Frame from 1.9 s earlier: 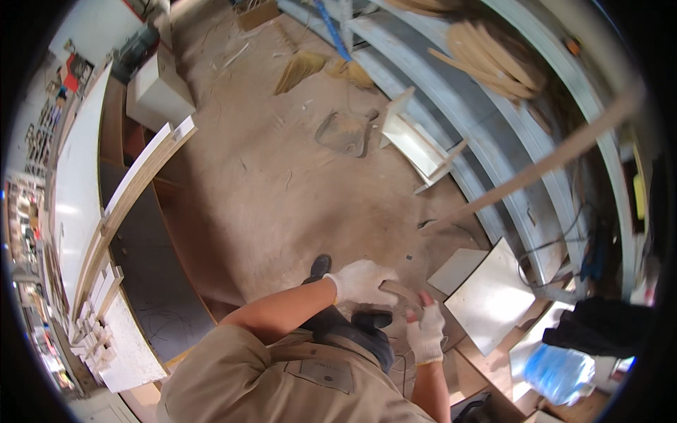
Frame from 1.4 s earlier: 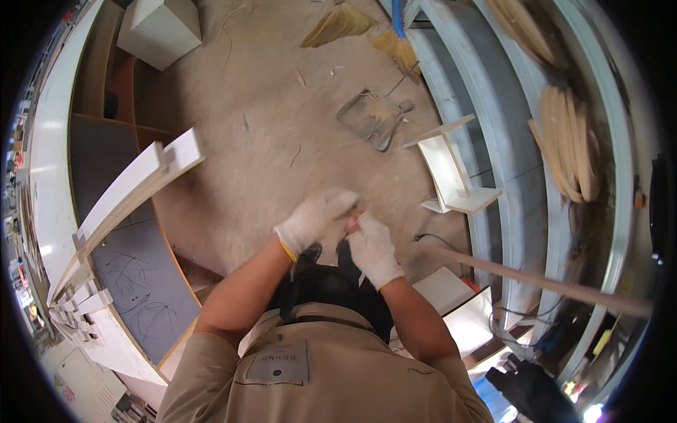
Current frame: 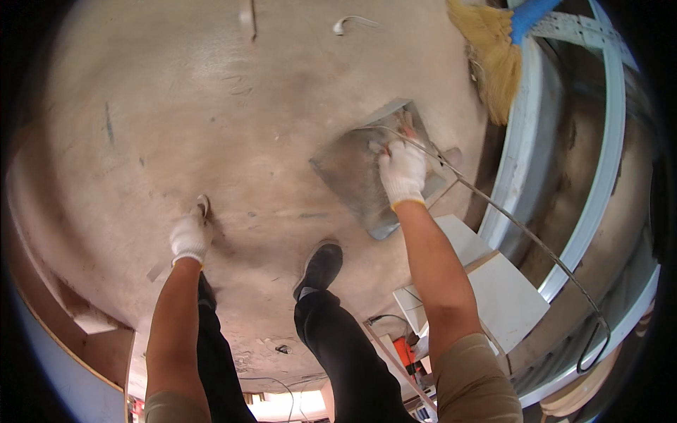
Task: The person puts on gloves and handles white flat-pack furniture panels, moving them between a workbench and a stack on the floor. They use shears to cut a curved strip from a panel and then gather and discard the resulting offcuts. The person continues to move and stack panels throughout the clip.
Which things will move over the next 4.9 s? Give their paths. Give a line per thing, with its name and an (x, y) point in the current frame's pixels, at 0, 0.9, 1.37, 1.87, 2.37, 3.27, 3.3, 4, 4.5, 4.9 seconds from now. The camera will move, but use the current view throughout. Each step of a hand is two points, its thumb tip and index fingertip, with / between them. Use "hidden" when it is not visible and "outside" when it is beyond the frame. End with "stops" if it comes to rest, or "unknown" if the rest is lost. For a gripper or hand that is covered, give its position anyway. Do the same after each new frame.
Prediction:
folded beige edge-band offcuts: (203, 206) (185, 55) (246, 18) hidden hidden hidden hidden hidden hidden hidden
small curled white scrap: (345, 22) (345, 22) (371, 40) outside hidden hidden hidden hidden hidden hidden
left hand: (202, 224)/(197, 209) (196, 65)/(176, 73) (247, 22)/(235, 28) unknown
right hand: (387, 153)/(390, 150) (400, 70)/(397, 87) (354, 52)/(362, 57) outside outside unknown

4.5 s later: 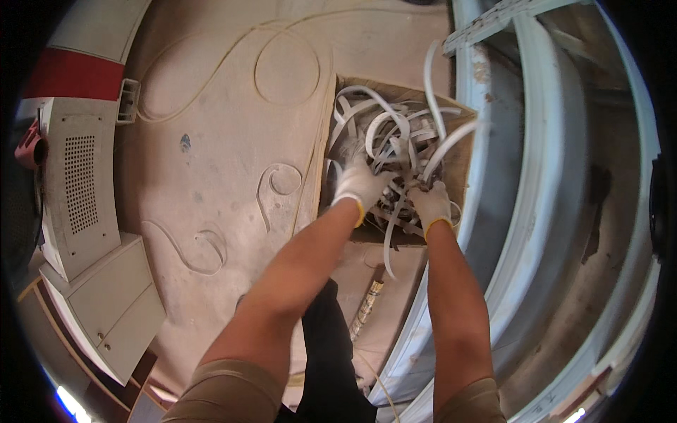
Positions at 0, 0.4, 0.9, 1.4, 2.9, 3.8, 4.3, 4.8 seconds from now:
long wide white edge-band strip: (379, 118) (343, 103) (343, 103) (343, 103) hidden hidden hidden hidden
wavy white edge-band strip: (442, 146) (344, 116) (344, 116) (344, 116) hidden hidden hidden hidden
looped white edge-band strip: (201, 269) (201, 269) (214, 266) (151, 251) hidden hidden hidden hidden
spiral white edge-band strip: (277, 172) (277, 172) (278, 177) (217, 213) hidden hidden hidden hidden
left hand: (391, 176)/(363, 164) (213, 244)/(208, 242) (233, 257)/(227, 256) (177, 277)/(193, 275) outside outside outside outside
right hand: (414, 189)/(426, 191) (369, 208)/(374, 182) (258, 213)/(268, 210) (216, 299)/(221, 283) (195, 365)/(199, 354) outside outside outside

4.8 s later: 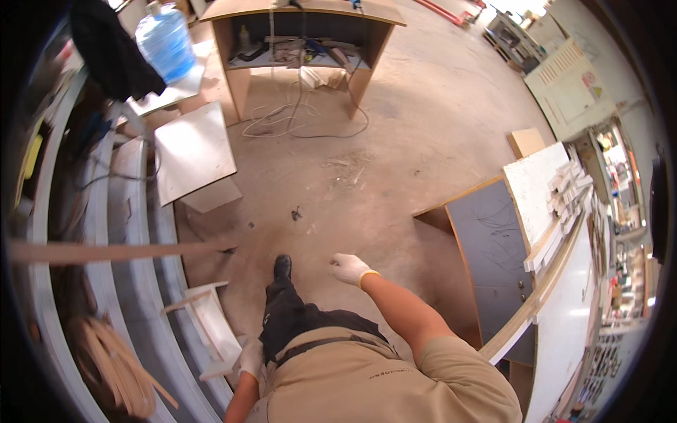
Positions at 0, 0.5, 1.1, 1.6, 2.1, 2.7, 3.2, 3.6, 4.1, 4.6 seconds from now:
left hand: (258, 347)/(259, 344) (256, 209)/(252, 211) (379, 116)/(377, 120) (405, 92)/(403, 91) (457, 104)/(455, 104) (516, 123)/(514, 122) (529, 134)/(528, 132) (540, 147)/(539, 144) (556, 173)/(556, 170) (568, 207)/(568, 205)
right hand: (333, 268)/(333, 262) (400, 223)/(400, 224) (439, 115)/(435, 114) (501, 122)/(499, 125) (518, 124)/(516, 126) (536, 126)/(535, 128) (553, 152)/(551, 155) (565, 169)/(563, 171) (576, 198)/(574, 199) (574, 231)/(571, 234)

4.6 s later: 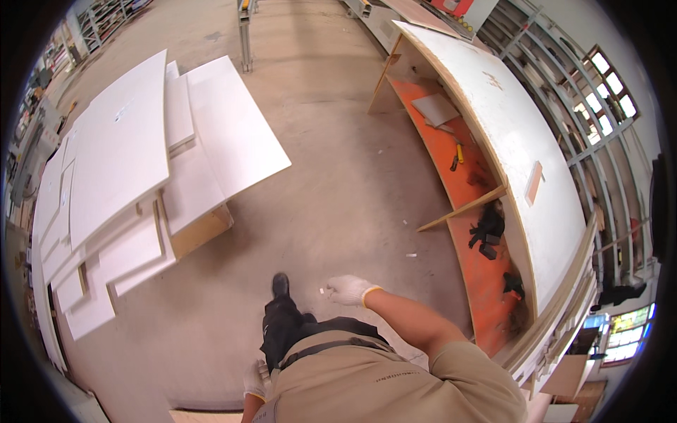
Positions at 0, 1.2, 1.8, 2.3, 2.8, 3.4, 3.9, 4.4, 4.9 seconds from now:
left hand: (254, 358)/(260, 364) (337, 170)/(334, 174) (471, 51)/(472, 47) (490, 76)/(494, 66) (463, 62)/(464, 59) (489, 49)/(494, 51) (482, 65)/(486, 65) (488, 61)/(497, 61) (446, 40)/(445, 37)
right hand: (333, 296)/(328, 288) (461, 91)/(463, 87) (444, 66)/(447, 66) (445, 64)/(448, 67) (447, 62)/(448, 65) (448, 63)/(450, 65) (443, 62)/(451, 66) (447, 61)/(448, 62) (447, 67)/(450, 68)

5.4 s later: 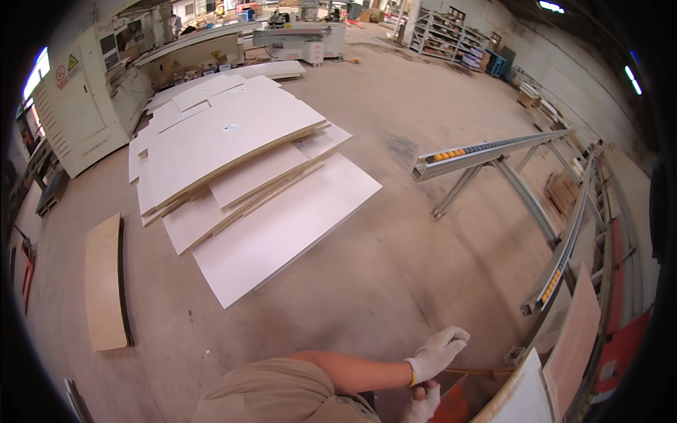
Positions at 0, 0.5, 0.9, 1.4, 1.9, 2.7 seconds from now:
left hand: (462, 341)/(465, 336) (465, 320)/(467, 316) (469, 331)/(469, 326) (320, 359)/(316, 359) (259, 413)/(261, 420) (311, 361)/(309, 359)
right hand: (427, 384)/(428, 377) (428, 375)/(438, 368) (415, 386)/(419, 386) (388, 396)/(392, 377) (383, 399)/(386, 380) (387, 395)/(391, 378)

